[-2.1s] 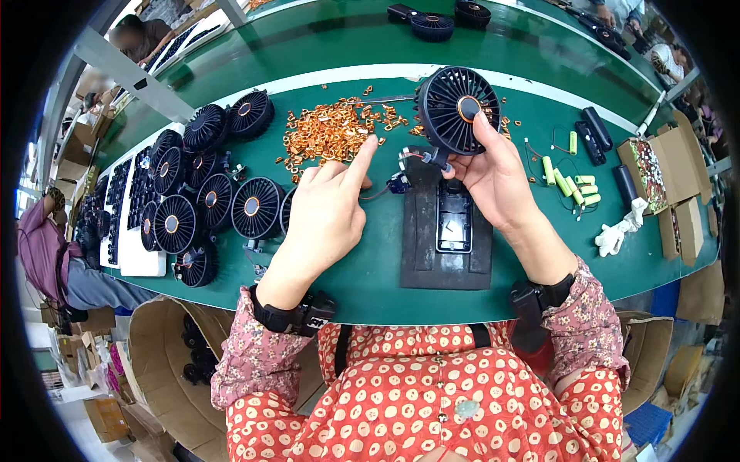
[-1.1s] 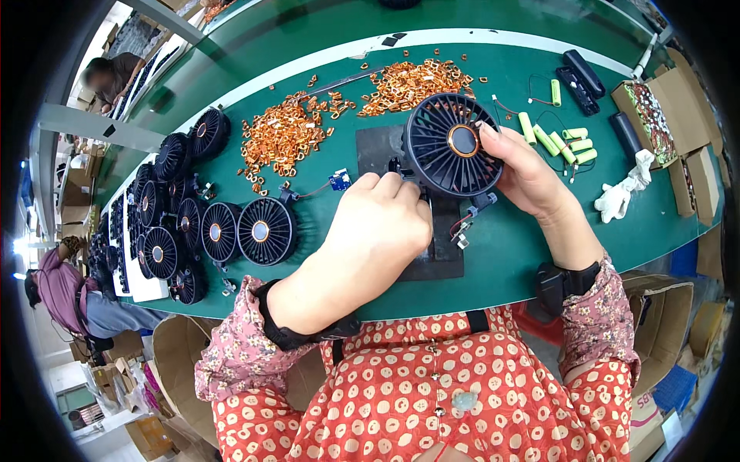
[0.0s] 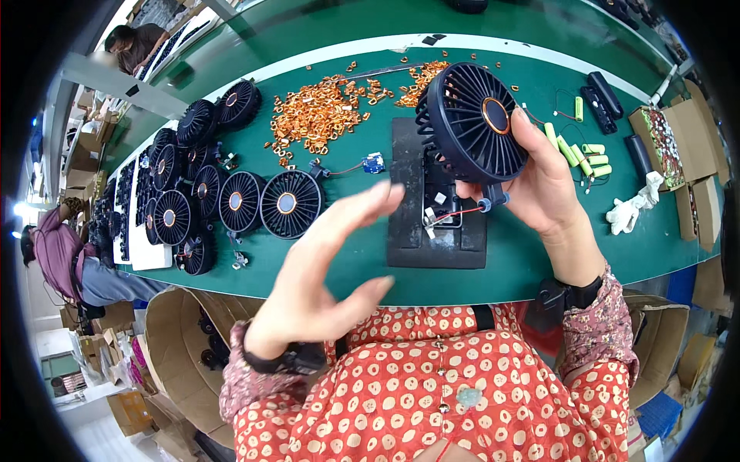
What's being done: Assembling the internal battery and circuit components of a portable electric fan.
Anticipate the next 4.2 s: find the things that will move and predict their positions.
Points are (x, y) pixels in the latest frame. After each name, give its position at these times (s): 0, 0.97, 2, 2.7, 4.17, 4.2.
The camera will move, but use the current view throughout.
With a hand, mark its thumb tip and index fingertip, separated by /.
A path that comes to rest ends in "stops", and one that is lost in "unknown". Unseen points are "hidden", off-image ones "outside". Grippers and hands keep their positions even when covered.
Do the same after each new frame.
black round fan head: (474, 122) (431, 126) stops
green cylindrical battery: (552, 136) (552, 136) hidden (492, 216) (483, 234) (482, 233)
small wired circuit board: (430, 222) (392, 191) (404, 171) (417, 178) (430, 185) (431, 185)
left hand: (387, 284)/(392, 199) (407, 189)/(412, 165) (424, 191)/(429, 147) (432, 196)/(435, 146) (429, 193)/(443, 158) (430, 194)/(444, 158)
right hand: (526, 110)/(467, 103) (446, 127)/(443, 115) (525, 105)/(536, 107) (465, 173)/(453, 176) (451, 183)/(448, 196) (450, 183)/(448, 196)

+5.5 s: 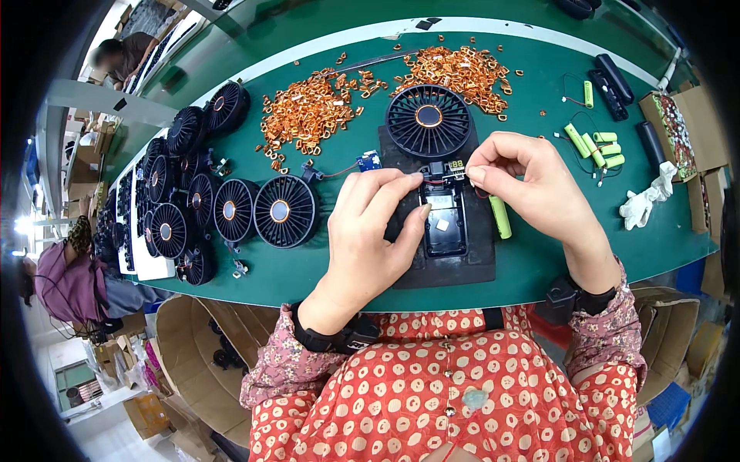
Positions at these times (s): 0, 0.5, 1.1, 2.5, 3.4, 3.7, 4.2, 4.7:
green cylindrical battery: (501, 216) hidden hidden (500, 219) (502, 222) (495, 237) (493, 232) (468, 245)
small wired circuit board: (454, 171) (437, 178) (433, 180) (438, 175) (436, 175) (446, 183) stops
left hand: (423, 209)/(423, 178) (424, 212)/(427, 192) (425, 212)/(419, 197) (421, 217)/(447, 185) (421, 217)/(445, 179) (454, 227)/(453, 175) (460, 229)/(456, 176) (448, 213)/(448, 176)
right hand: (478, 171)/(482, 175) (462, 177)/(470, 180) (459, 178)/(467, 179) (505, 183)/(493, 172) (502, 238)/(504, 202) (512, 220)/(501, 211) (501, 241)/(499, 211) (462, 272)/(460, 212)

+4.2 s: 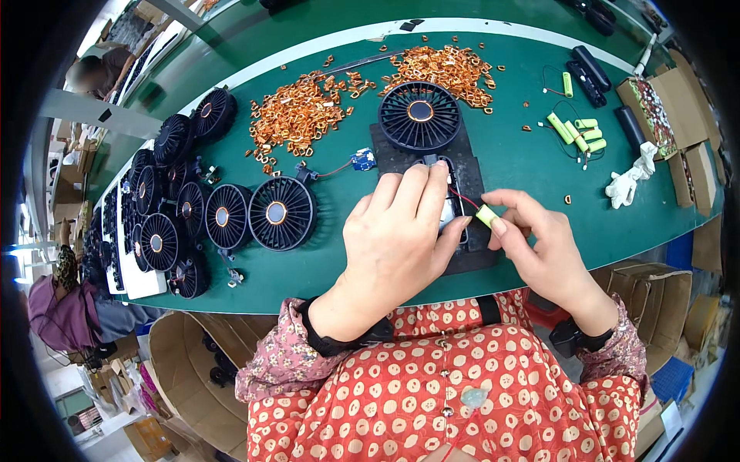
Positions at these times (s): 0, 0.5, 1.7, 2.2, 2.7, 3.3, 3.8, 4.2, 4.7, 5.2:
green cylindrical battery: (491, 219) (470, 233) (448, 215) stops
left hand: (459, 219)/(453, 166) (446, 204)/(446, 168) (432, 203)/(427, 195) (430, 201)/(426, 193) (427, 229)/(435, 211) (433, 222)/(443, 179) (398, 189)/(399, 159) (338, 166)/(338, 158) (346, 126)/(337, 120) (374, 197)/(373, 188)
right hand: (500, 228)/(496, 199) (466, 260)/(459, 202) (443, 249)/(452, 188) (456, 243)/(446, 195) (452, 241)/(442, 191) (474, 228)/(461, 189) (538, 124)/(542, 122) (538, 137)/(542, 135) (541, 137)/(544, 134) (507, 149)/(507, 150)

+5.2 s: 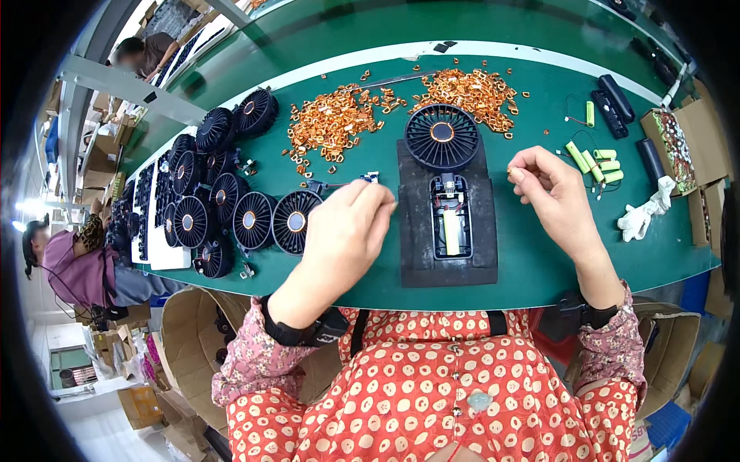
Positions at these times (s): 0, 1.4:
left hand: (393, 205)/(393, 197) (431, 198)/(424, 191)
right hand: (522, 173)/(522, 173) (497, 187)/(501, 185)

